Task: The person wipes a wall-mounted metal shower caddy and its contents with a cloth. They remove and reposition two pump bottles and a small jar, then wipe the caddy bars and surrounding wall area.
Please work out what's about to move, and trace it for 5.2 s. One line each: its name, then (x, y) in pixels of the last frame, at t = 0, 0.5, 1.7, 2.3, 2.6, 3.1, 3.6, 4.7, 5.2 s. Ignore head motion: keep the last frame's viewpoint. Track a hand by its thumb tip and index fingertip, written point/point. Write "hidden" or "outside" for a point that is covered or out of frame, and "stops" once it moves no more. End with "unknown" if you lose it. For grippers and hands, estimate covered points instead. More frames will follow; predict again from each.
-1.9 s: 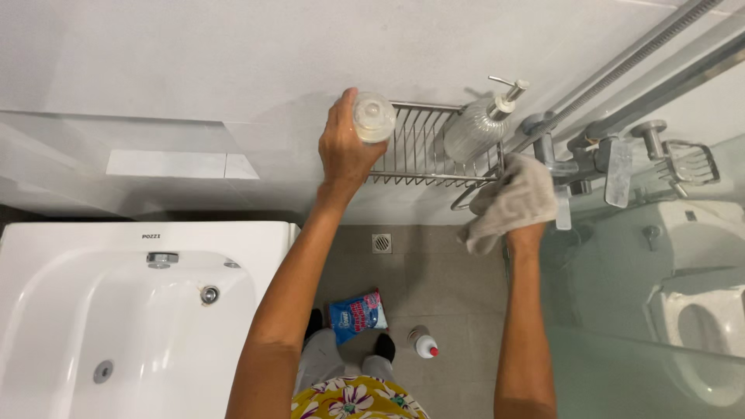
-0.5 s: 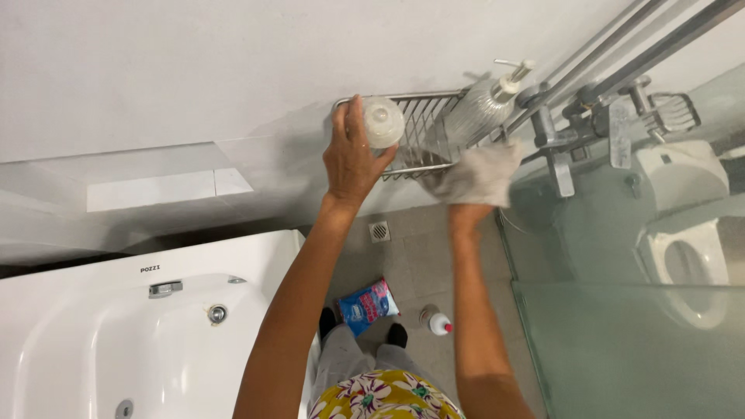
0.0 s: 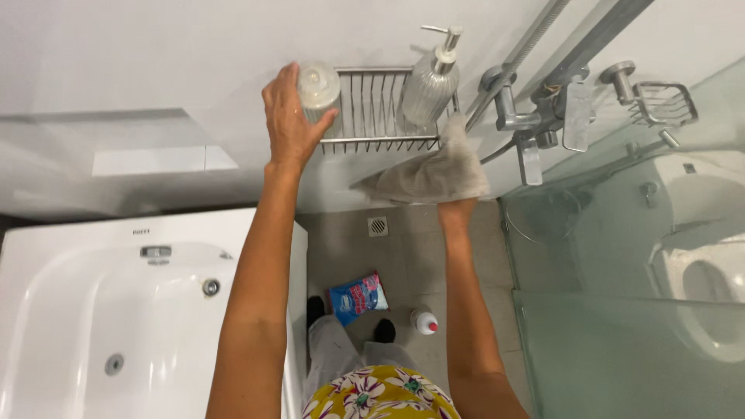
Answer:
ribbed glass pump bottle: (428, 88) (428, 88) (428, 88) (437, 79) (404, 73) (372, 90) (370, 84) stops
gray cleaning cloth: hidden (445, 199) (455, 154) (436, 150) (439, 153) (438, 154) (436, 146) (434, 156) (438, 132)
left hand: (335, 116)/(293, 65) (336, 109)/(299, 69) (353, 110)/(297, 59) (451, 100)/(421, 44) (422, 91)/(384, 40) (389, 109)/(347, 58) stops

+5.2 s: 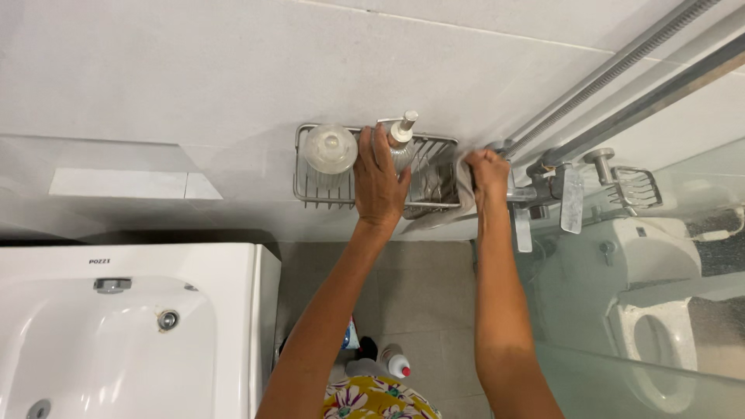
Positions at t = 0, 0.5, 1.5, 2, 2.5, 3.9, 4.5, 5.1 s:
gray cleaning cloth: (451, 189) (454, 199) (448, 189) (461, 186) (456, 128) (445, 170) (458, 165) (425, 177)
right hand: (467, 157)/(472, 159) (467, 151)/(473, 153) (464, 157)/(467, 161) (498, 141)/(497, 149) (444, 140)/(435, 131) (431, 193)/(422, 191) (421, 185)/(417, 181) (427, 222)/(417, 194)

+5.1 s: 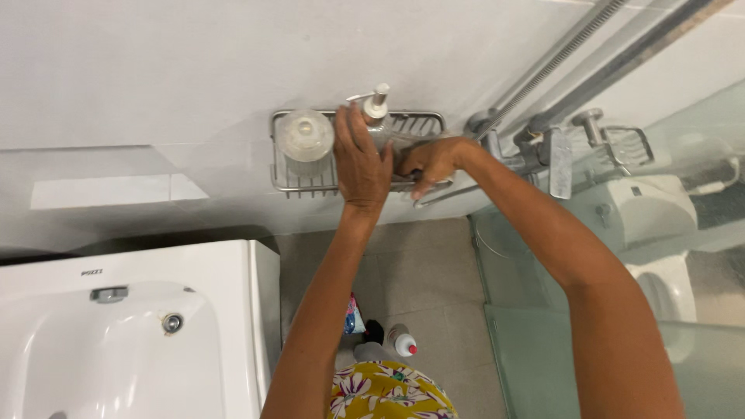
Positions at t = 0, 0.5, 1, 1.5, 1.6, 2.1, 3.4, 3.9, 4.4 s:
gray cleaning cloth: (407, 157) (412, 157) (411, 172) (423, 164) (423, 169) (445, 162) (419, 202) (418, 194) (416, 202)
left hand: (390, 141)/(352, 109) (393, 142)/(356, 106) (393, 140)/(353, 105) (392, 140)/(353, 106) (391, 139)/(353, 106) (395, 140)/(358, 106) (398, 137)/(365, 101) stops
right hand: (414, 203)/(402, 176) (411, 204)/(404, 185) (409, 202)/(399, 182) (408, 177)/(401, 163) (410, 177)/(399, 166) (405, 163)/(397, 159) (453, 196)/(437, 180) (435, 174)/(429, 172) (431, 175)/(425, 172)

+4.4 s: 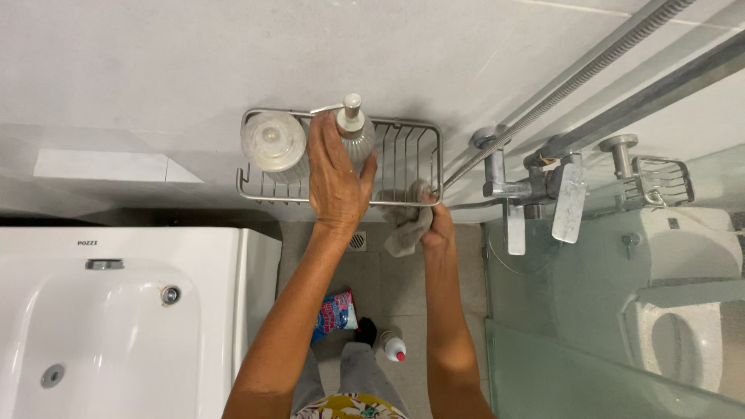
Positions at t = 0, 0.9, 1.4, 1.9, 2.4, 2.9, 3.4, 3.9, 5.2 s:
gray cleaning cloth: (409, 219) (409, 196) (405, 204) (408, 171) (401, 194) (407, 179) (403, 228) (406, 216) (436, 175)
right hand: (429, 192)/(424, 188) (437, 184)/(423, 174) (425, 187)/(414, 179) (420, 167)/(406, 162) (410, 176)/(396, 167) (414, 166)/(399, 153) (425, 197)/(411, 178) (420, 186)/(407, 167) (455, 176)/(450, 165)

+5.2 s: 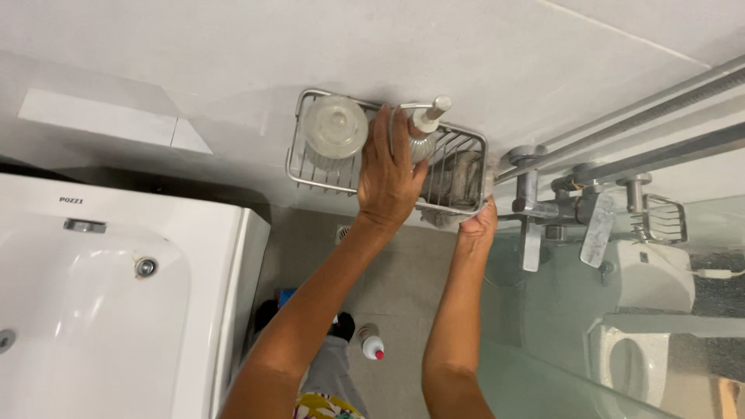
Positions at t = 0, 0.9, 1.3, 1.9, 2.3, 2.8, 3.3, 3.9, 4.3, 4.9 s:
gray cleaning cloth: (459, 183) (449, 191) (436, 217) (451, 182) (438, 194) (457, 234) (446, 212) (452, 208) (439, 225) (485, 200)
right hand: (478, 186)/(473, 175) (474, 168)/(479, 173) (476, 181)/(478, 182) (477, 165)/(475, 162) (477, 169)/(475, 165) (492, 215)/(495, 205) (482, 155)/(488, 154) (489, 155)/(491, 153) (472, 187)/(484, 191) (534, 184)/(526, 183)

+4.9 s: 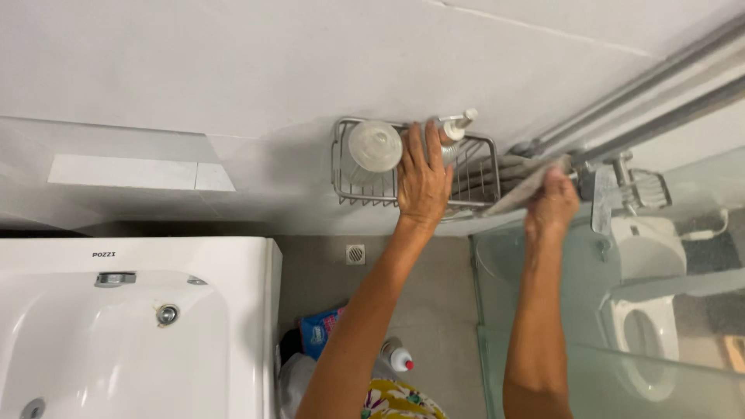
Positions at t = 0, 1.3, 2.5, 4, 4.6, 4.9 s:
gray cleaning cloth: (509, 184) (473, 180) (528, 194) (476, 191) (480, 204) (483, 191)
right hand: (550, 163)/(542, 163) (475, 183)/(494, 170) (547, 191)/(551, 180) (498, 166)/(502, 170) (494, 179)/(500, 178) (497, 157)/(500, 153)

